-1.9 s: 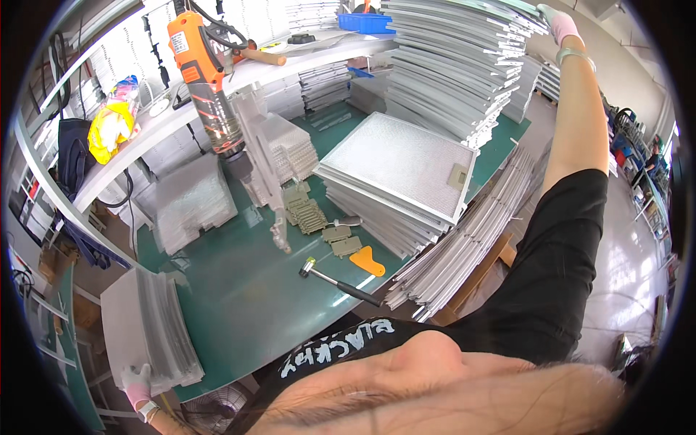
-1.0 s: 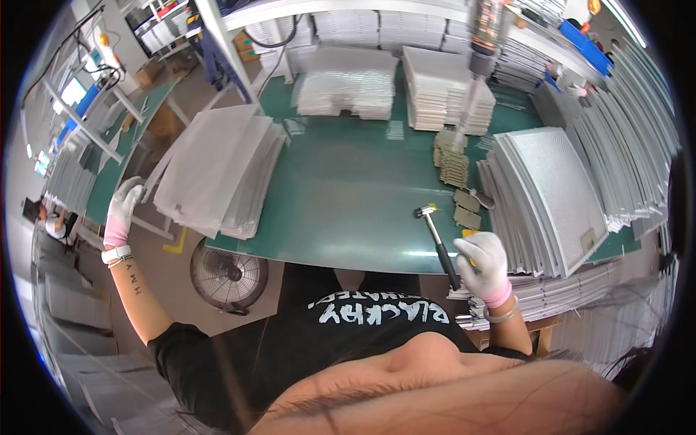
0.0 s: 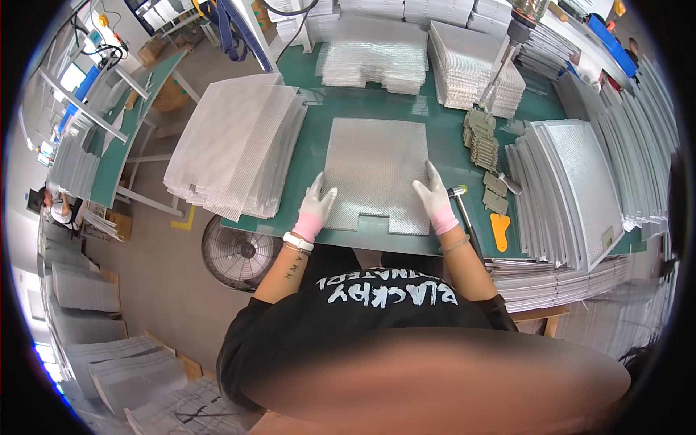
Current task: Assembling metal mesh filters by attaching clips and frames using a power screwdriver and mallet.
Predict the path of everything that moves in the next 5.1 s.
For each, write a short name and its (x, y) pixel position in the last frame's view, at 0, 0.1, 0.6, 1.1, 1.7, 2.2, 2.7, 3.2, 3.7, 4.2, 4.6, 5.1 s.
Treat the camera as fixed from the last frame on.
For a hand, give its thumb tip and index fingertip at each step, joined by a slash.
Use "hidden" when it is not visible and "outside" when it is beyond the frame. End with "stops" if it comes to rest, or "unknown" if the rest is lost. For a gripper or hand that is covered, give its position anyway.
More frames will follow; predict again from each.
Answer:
fine notched mesh sheet: (217, 141) (217, 141) (297, 95) (377, 173) (377, 173) hidden hidden hidden hidden hidden hidden hidden
shiny coarse mesh sheet: (374, 48) (374, 48) (374, 48) (373, 49) (378, 53) (379, 160) (378, 171) (377, 170) (381, 171) (378, 165) (379, 161) hidden
silver notched mesh sheet: (474, 54) (474, 54) (474, 54) (474, 54) (474, 54) (474, 54) (474, 54) (474, 54) (478, 58) (476, 56) (424, 45) (383, 157)
left hand: (337, 191)/(321, 174) (336, 190)/(321, 172) (222, 185)/(203, 159) (184, 162)/(177, 139) (303, 186)/(290, 148) (343, 204)/(324, 179) (345, 209)/(325, 184) (343, 210)/(321, 185) (347, 210)/(344, 182) (349, 205)/(336, 166) (383, 184)/(390, 166) (346, 197)/(325, 170)
right hand: (413, 183)/(429, 162) (414, 179)/(431, 157) (430, 147)/(442, 120) (405, 61)/(423, 58) (444, 55)/(468, 32) (421, 211)/(425, 194) (418, 215)/(422, 197) (417, 216)/(422, 198) (459, 59)/(480, 65) (476, 54)/(504, 56) (435, 132)/(480, 100) (437, 204)/(457, 171)

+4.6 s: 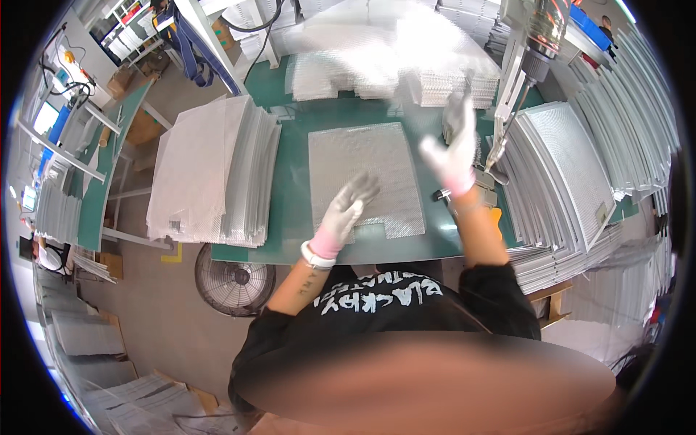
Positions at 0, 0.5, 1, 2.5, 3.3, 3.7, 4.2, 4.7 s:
silver notched mesh sheet: (397, 46) (367, 166) (361, 175) (365, 215) (363, 214) (364, 216) (365, 213) (371, 214)
olive plastic latch clip: (484, 195) (484, 195) (484, 195) (381, 285) (378, 274) (378, 273) (374, 276) (377, 270)
left hand: (372, 198)/(377, 177) (334, 215)/(310, 190) (340, 219)/(319, 192) (352, 266)/(360, 265) (356, 277)/(360, 268) (357, 274)/(365, 271) (364, 272)/(370, 275) (382, 250)/(388, 219)
right hand: (420, 138)/(462, 98) (428, 209)/(444, 173) (410, 213)/(422, 188) (386, 283)/(379, 277) (384, 273)/(382, 271) (383, 272)/(379, 270) (399, 260)/(393, 265) (382, 269)/(371, 277)

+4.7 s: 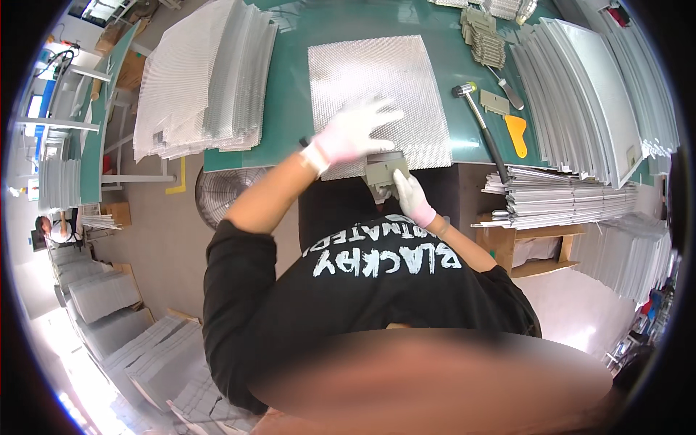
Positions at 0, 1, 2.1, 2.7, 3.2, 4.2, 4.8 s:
silver notched mesh sheet: (378, 100) (390, 112) (374, 71) (374, 71) (366, 71) (346, 68) (346, 68)
olive plastic latch clip: (386, 172) (416, 170) (386, 117) (386, 117) (384, 117) (343, 127) (343, 127)
aluminum frame strip: hidden hidden (409, 157) (403, 228) (439, 172) (433, 206) (430, 217)
left hand: (392, 147)/(398, 113) (409, 156)/(423, 133) (278, 132)/(320, 138) (302, 143)/(319, 156) (320, 60)/(303, 54) (380, 114)/(394, 109) (391, 87)/(399, 80)
right hand: (393, 172)/(380, 182) (403, 183)/(398, 185) (521, 196)/(504, 182) (535, 64)/(520, 66) (416, 64)/(427, 57) (425, 152)/(431, 122) (421, 155)/(421, 129)

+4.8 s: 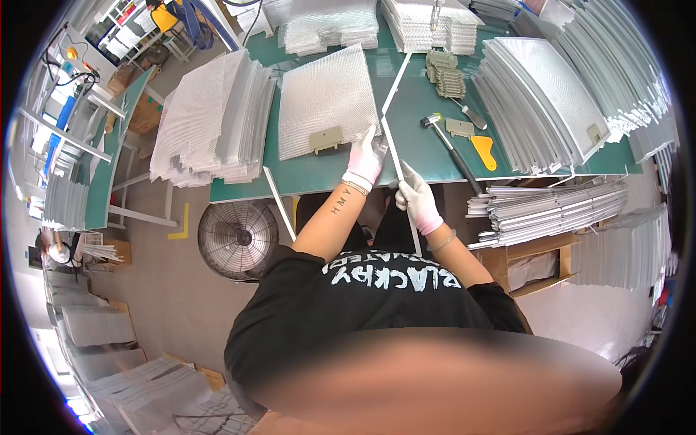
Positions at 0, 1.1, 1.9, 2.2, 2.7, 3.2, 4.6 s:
silver notched mesh sheet: (326, 102) (326, 102) (338, 114) (332, 108) (327, 89) outside (331, 32)
olive plastic latch clip: (325, 139) (325, 139) (344, 149) (341, 143) (342, 137) (325, 49) (333, 83)
aluminum frame strip: (415, 239) (414, 237) (425, 221) (426, 210) (428, 217) (359, 166) (352, 139)
left hand: (374, 129)/(381, 123) (385, 128)/(390, 127) (379, 175)/(390, 169) (289, 145)/(298, 136) (295, 157)/(274, 128) (263, 79)/(256, 68) (280, 96)/(274, 83)
right hand: (402, 183)/(401, 161) (403, 190)/(405, 166) (389, 128)/(395, 132) (401, 124)/(404, 126) (414, 123)/(410, 121) (417, 48)/(431, 59) (432, 80)/(431, 66)

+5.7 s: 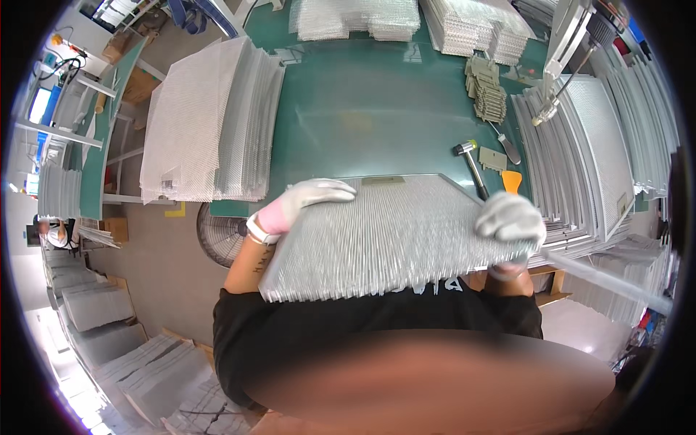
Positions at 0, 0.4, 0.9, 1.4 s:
silver notched mesh sheet: (391, 234) (391, 249) (392, 246) (390, 151)
aluminum frame strip: (386, 176) (388, 177) (440, 177) (394, 188)
left hand: (333, 213)/(352, 200) (316, 187)/(330, 184) (413, 184)/(416, 179) (281, 154)/(273, 141)
right hand: (510, 251)/(502, 241) (493, 281)/(493, 263) (518, 260)/(497, 248) (502, 121)/(496, 115)

